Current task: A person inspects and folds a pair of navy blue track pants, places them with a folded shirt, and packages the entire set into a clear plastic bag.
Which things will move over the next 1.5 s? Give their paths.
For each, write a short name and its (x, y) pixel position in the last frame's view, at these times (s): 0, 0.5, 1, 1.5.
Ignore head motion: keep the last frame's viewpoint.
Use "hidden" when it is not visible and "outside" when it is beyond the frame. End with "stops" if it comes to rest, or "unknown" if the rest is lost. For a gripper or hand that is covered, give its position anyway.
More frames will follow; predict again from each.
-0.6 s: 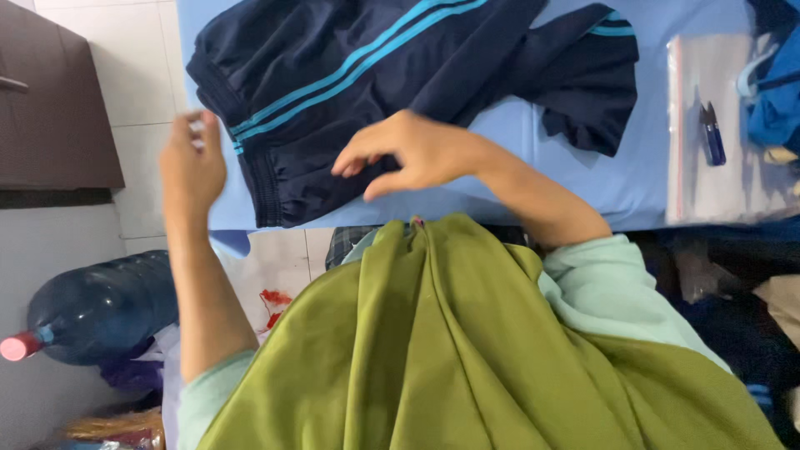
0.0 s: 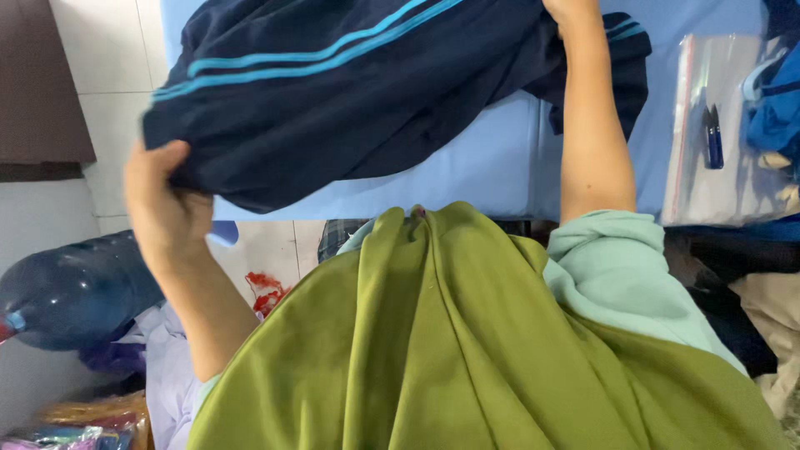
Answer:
navy track pants with light blue stripes: (381, 85) (373, 112) (386, 138) (439, 91)

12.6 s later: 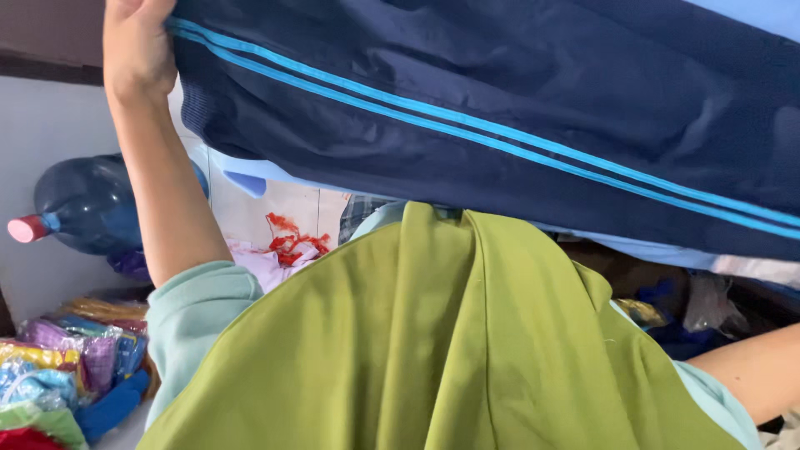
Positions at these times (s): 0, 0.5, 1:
navy track pants with light blue stripes: (488, 112) (504, 113) (520, 114)

